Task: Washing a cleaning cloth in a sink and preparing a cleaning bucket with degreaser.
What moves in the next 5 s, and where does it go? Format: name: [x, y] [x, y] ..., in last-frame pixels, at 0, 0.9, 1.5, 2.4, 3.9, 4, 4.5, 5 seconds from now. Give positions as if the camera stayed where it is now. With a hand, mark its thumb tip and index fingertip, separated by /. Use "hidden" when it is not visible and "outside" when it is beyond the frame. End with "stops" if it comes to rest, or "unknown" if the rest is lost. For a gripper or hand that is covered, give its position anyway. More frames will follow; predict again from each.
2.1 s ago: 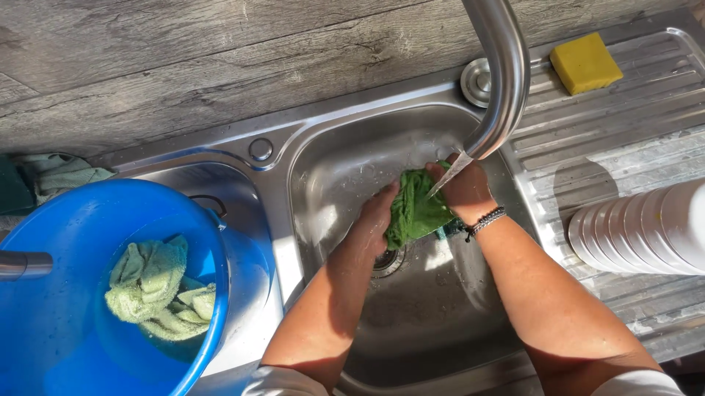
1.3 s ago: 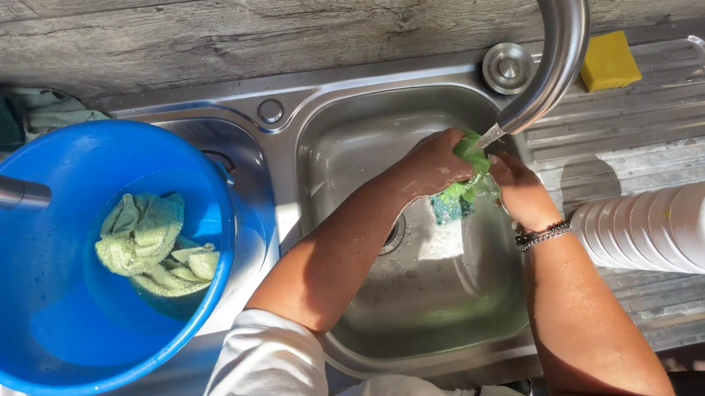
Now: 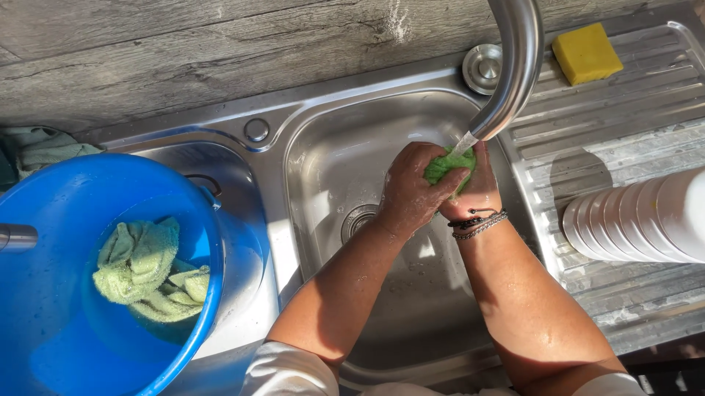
bright green cloth: [449, 167] [454, 165] [456, 164] [459, 156] [462, 239] [459, 237] [108, 205] [150, 275]
worn sponge with dark green scouring side: [427, 219] [427, 219] hidden hidden hidden [502, 295] [332, 315] [128, 339]
left hand: [464, 174]/[444, 154] [473, 159]/[451, 146] [484, 169]/[461, 139] [477, 166]/[465, 134] [437, 226]/[464, 230] [445, 236]/[457, 222] [151, 202]/[56, 167] outside
right hand: [482, 139]/[453, 138] [466, 153]/[452, 164] [423, 218]/[414, 208] [497, 125]/[452, 127] [499, 220]/[494, 214] [499, 205]/[478, 196] [498, 246]/[486, 230] [630, 291]/[626, 275]

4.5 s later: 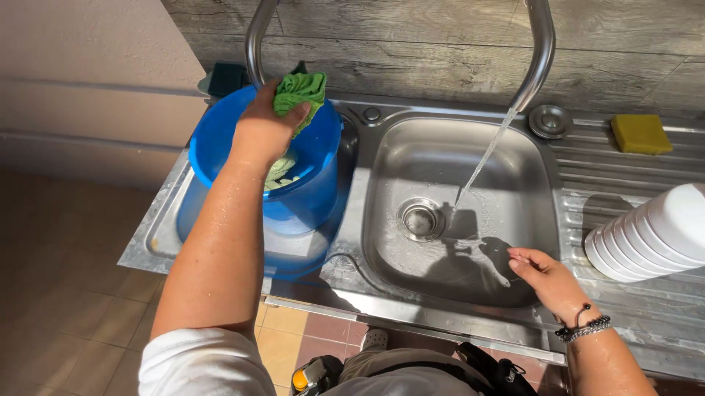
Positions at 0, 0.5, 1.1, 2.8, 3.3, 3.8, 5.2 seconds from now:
bright green cloth: [298, 97] [300, 148] [301, 206] stops
white degreaser bottle: [652, 234] [652, 234] [652, 234] [594, 269] [543, 227] [513, 203] [464, 242]
white bottle cap: hidden outside outside hidden hidden hidden [246, 172]
worn sponge with dark green scouring side: [368, 216] [270, 189] stops
left hand: [311, 108]/[281, 82] [463, 22]/outside outside unknown
right hand: [513, 263]/[509, 254] [644, 365]/[646, 353] outside [659, 185]/[571, 184] unknown

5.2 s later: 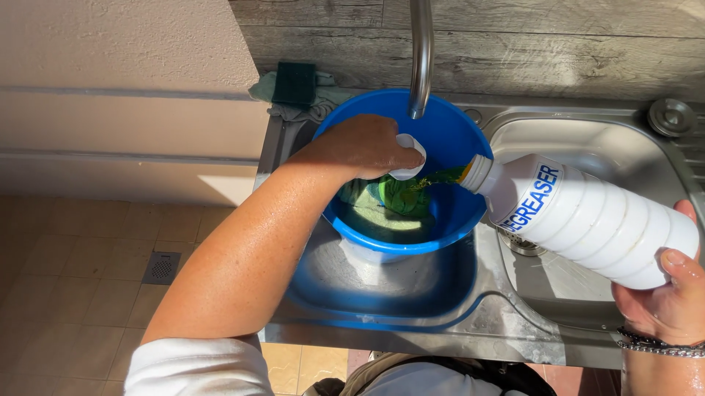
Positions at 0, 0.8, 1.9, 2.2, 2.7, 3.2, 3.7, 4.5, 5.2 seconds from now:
blue plastic bucket: [399, 176] [399, 176] [399, 176] [399, 176] [399, 176] [399, 176] [381, 161] [350, 234] [630, 343]
white degreaser bottle: [584, 220] [606, 229] outside outside outside outside stops
white bottle cap: [405, 156] [593, 160] outside outside outside hidden hidden hidden hidden
left hand: [421, 162]/[388, 153] [545, 139]/[581, 125] outside outside outside [522, 202]/[523, 171] [306, 145]/[309, 136] [242, 217]/[248, 191] [468, 272]/[476, 252]
right hand: [661, 252]/[671, 208] [684, 275]/[619, 222] outside outside outside outside [457, 166]/[453, 159] [469, 233]/[462, 201] outside

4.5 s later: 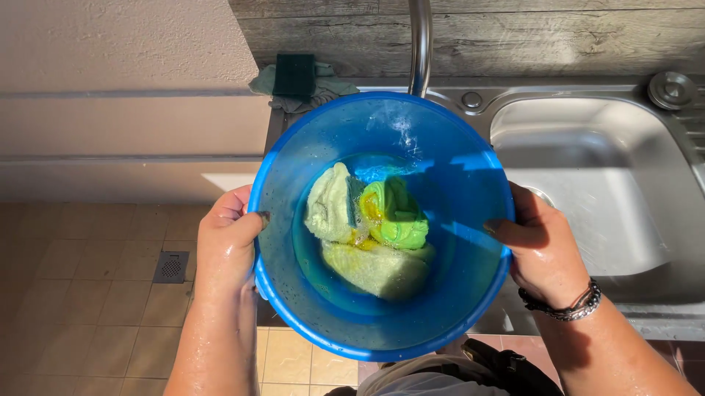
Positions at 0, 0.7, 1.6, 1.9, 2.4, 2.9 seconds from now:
blue plastic bucket: [381, 225] [657, 325] outside outside outside outside
left hand: [266, 215]/[270, 188] [501, 259]/[507, 240] outside/[690, 185] outside outside outside
right hand: [492, 224]/[483, 193] outside outside outside outside outside

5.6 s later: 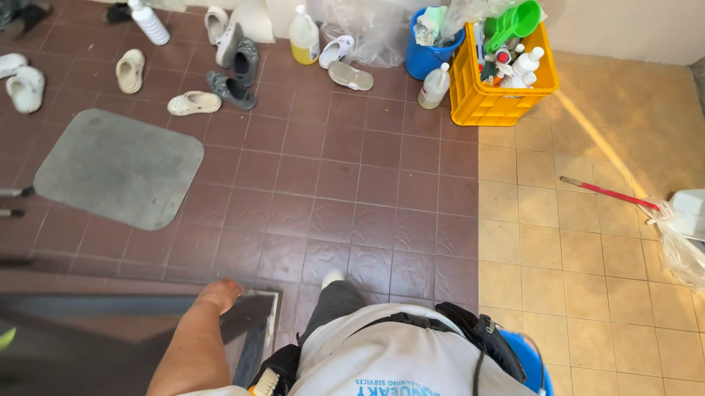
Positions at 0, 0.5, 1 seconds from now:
left hand: [237, 291]/[231, 290] [255, 199]/[251, 195] [279, 228]/[274, 229]

